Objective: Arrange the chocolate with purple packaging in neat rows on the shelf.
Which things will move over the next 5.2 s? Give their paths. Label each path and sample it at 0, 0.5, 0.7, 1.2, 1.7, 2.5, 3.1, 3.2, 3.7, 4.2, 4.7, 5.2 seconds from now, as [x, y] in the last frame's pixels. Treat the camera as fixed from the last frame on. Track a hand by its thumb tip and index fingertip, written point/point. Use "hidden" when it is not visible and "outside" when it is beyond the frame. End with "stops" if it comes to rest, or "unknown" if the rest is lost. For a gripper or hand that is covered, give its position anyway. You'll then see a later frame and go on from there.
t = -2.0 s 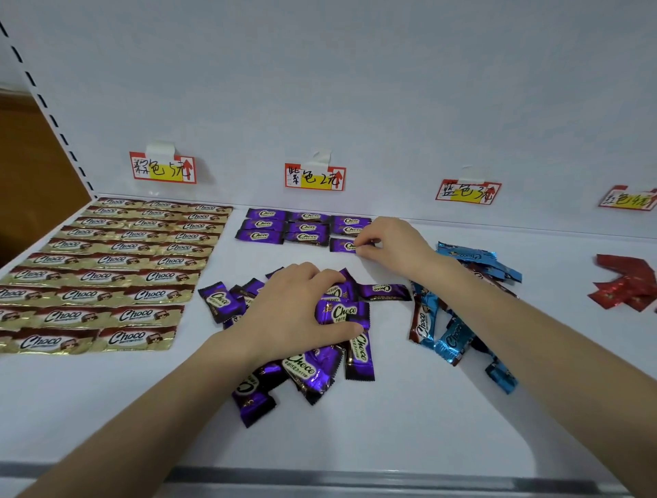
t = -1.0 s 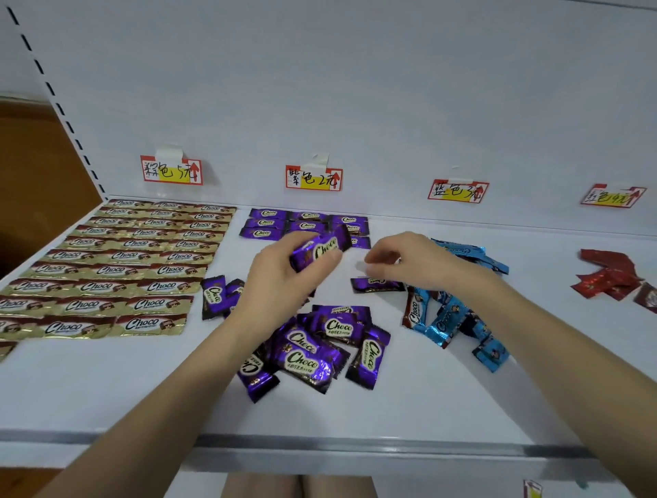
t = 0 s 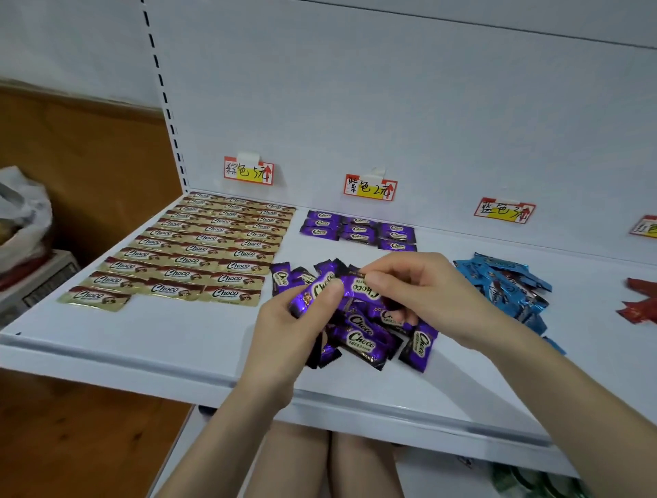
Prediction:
purple Choco bar: [364, 289] [365, 284] [377, 267] [361, 297] [348, 247] [315, 239] stops
purple Choco bar: hidden hidden hidden hidden hidden hidden hidden hidden hidden [324, 285] [359, 247] [364, 284]
purple Choco bar: [318, 289] [313, 282] [320, 289] [311, 279] [291, 273] [276, 268] [276, 272] [276, 276] [277, 293] [278, 292] [270, 259] [329, 251]
bunch of purple Choco bars: [312, 302] [308, 296] [315, 303] [305, 294] [287, 287] [271, 281] [270, 284] [269, 288] [270, 307] [271, 307] [265, 275] [323, 268]
left hand: [341, 278]/[335, 310] [334, 278]/[327, 302] [346, 281]/[339, 314] [338, 275]/[335, 309] [317, 267]/[312, 301] [298, 271]/[284, 306] [296, 273]/[282, 312] [297, 279]/[285, 316] [303, 297]/[291, 327] [299, 288]/[295, 322] [295, 251]/[306, 279] [358, 258]/[337, 277]
right hand: [362, 273]/[351, 277] [377, 295]/[365, 273] [382, 256]/[373, 247] [343, 295]/[356, 276] [343, 260]/[342, 246] [314, 241]/[314, 244] [314, 240]/[312, 243] [312, 239]/[310, 237] [295, 281]/[290, 275] [308, 288]/[305, 270] [362, 227]/[364, 212] [353, 254]/[367, 233]

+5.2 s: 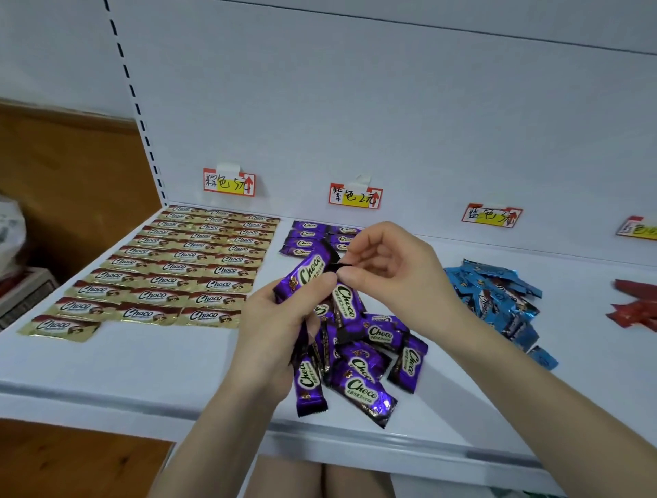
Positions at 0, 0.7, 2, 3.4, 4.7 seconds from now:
purple Choco bar: [347, 305] [360, 262] [339, 253] hidden [342, 256]
purple Choco bar: [308, 271] [282, 285] [277, 290] stops
bunch of purple Choco bars: [302, 290] [277, 301] [272, 305] stops
left hand: [340, 278]/[318, 299] [314, 286]/[307, 312] [300, 292]/[297, 315] [299, 296]/[293, 325] [296, 294]/[301, 313]
right hand: [334, 273]/[347, 251] [364, 266]/[355, 259] [325, 250]/[326, 255] [302, 251]/[313, 254] [349, 256]/[341, 253]

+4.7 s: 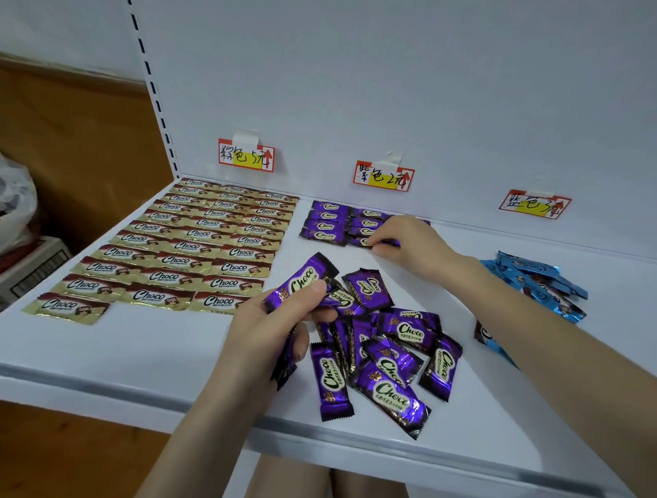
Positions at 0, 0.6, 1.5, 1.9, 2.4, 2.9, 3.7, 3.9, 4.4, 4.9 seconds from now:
purple Choco bar: hidden [399, 259] [432, 300] [429, 284] [423, 249] [419, 250] stops
purple Choco bar: [302, 282] [342, 245] [375, 245] [360, 257] [336, 268] [333, 267] [360, 261] [367, 268] [370, 291] [320, 241]
bunch of purple Choco bars: [296, 301] [337, 275] [363, 270] [354, 279] [331, 286] [328, 284] [349, 280] [354, 287] [318, 290] [283, 307]
left hand: [326, 288]/[329, 309] [366, 247]/[374, 267] [405, 256]/[395, 265] [389, 260]/[385, 278] [362, 271]/[348, 299] [359, 272]/[348, 300] [389, 279]/[375, 288] [400, 271]/[393, 292] [349, 272]/[353, 298] [302, 283]/[305, 312]
right hand: [374, 242]/[365, 238] [402, 251]/[405, 227] [409, 280]/[418, 273] [410, 287]/[405, 273] [420, 250]/[417, 242] [411, 250]/[407, 250] [404, 209]/[398, 211] [374, 253]/[375, 249] [369, 308]/[360, 288] [321, 245]/[320, 245]

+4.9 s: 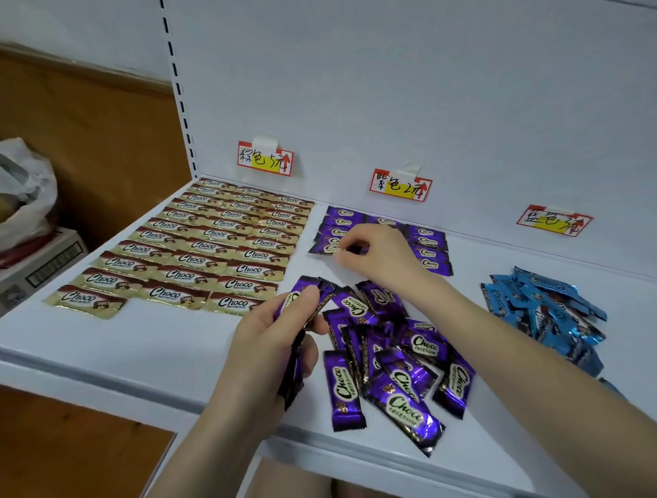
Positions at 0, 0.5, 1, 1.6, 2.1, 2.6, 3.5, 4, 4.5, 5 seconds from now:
purple Choco bar: hidden hidden hidden [334, 294] [396, 322] [396, 324] [382, 266] stops
purple Choco bar: hidden hidden hidden hidden hidden hidden [349, 294] [349, 293] [358, 292] [397, 298]
bunch of purple Choco bars: [301, 313] [296, 313] [295, 313] [324, 330] [358, 344] [359, 326] [338, 327] [336, 327] [342, 327] [347, 343]
left hand: [321, 291]/[322, 320] [317, 291]/[319, 316] [316, 292]/[316, 316] [370, 302]/[363, 296] [399, 310]/[398, 306] [378, 293]/[377, 307] [356, 284]/[358, 298] [359, 283]/[357, 298] [366, 282]/[362, 303] [368, 264]/[397, 303]
right hand: [337, 252]/[335, 252] [334, 253]/[333, 259] [337, 251]/[335, 257] [334, 267]/[332, 264] [386, 282]/[373, 276] [397, 314]/[388, 308] [376, 268]/[377, 263] [380, 261]/[382, 268] [383, 245]/[378, 248] [405, 274]/[410, 265]

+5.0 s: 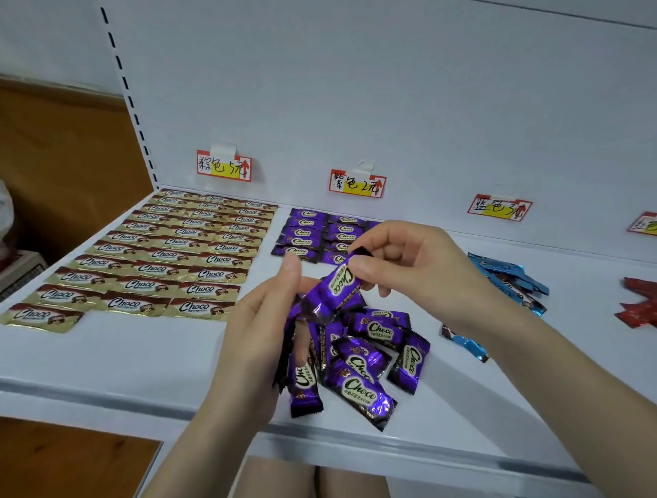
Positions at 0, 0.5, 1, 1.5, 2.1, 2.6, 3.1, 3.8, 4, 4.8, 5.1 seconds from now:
purple Choco bar: [338, 284] [367, 276] [402, 289] [396, 262] [390, 267] [389, 267] hidden hidden hidden [389, 270] [389, 270]
purple Choco bar: hidden hidden hidden hidden hidden [318, 288] [314, 307] [320, 290] [316, 298] [289, 265] [289, 266]
bunch of purple Choco bars: [289, 329] [328, 331] [342, 337] [307, 314] [306, 309] [290, 314] [272, 328] [258, 334] [257, 333] [237, 333] [237, 333]
left hand: [298, 253]/[340, 290] [352, 291]/[357, 298] [370, 278]/[375, 290] [308, 264]/[339, 276] [304, 258]/[331, 278] [327, 285]/[333, 287] [323, 307]/[325, 292] [291, 271]/[308, 300] [295, 292]/[303, 309] [265, 320]/[273, 296] [265, 319]/[273, 295]
right hand: [344, 262]/[347, 253] [369, 281]/[372, 275] [386, 300]/[380, 284] [390, 264]/[386, 254] [385, 268]/[379, 263] [385, 260]/[380, 255] [314, 287]/[317, 297] [326, 295]/[313, 268] [323, 307]/[316, 288] [287, 269]/[294, 272] [292, 263]/[292, 269]

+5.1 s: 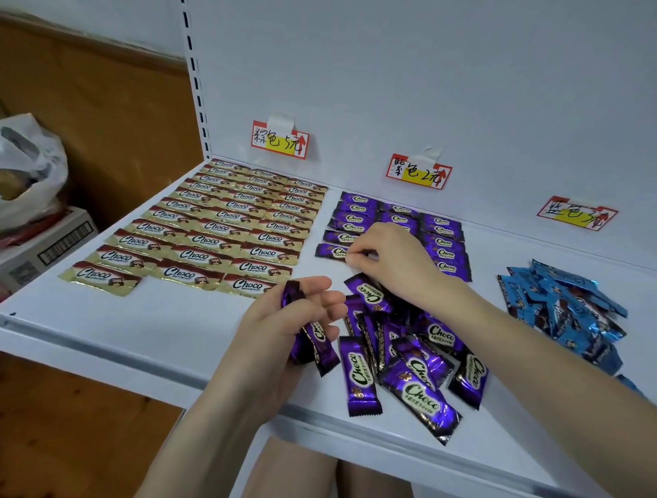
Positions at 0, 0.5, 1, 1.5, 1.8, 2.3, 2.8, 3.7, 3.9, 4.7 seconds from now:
purple Choco bar: [319, 339] [318, 339] [317, 338] [318, 339] [319, 337] [324, 313] [351, 314] [401, 327] [402, 311] [417, 284]
bunch of purple Choco bars: [297, 320] [295, 321] [294, 320] [296, 322] [297, 320] [298, 311] [324, 310] [343, 330] [328, 326] [349, 277]
left hand: [326, 308]/[337, 284] [325, 308]/[336, 283] [323, 308]/[336, 281] [324, 309]/[336, 282] [326, 304]/[337, 281] [319, 282]/[327, 262] [343, 276]/[349, 261] [383, 300]/[393, 302] [380, 310]/[372, 312] [393, 264]/[391, 272]
right hand: [346, 250]/[344, 256] [344, 246]/[348, 256] [338, 245]/[347, 248] [343, 248]/[338, 249] [343, 248]/[342, 252] [364, 318]/[355, 286] [379, 329]/[371, 304] [409, 337]/[409, 333] [436, 286]/[437, 283] [406, 295]/[408, 267]

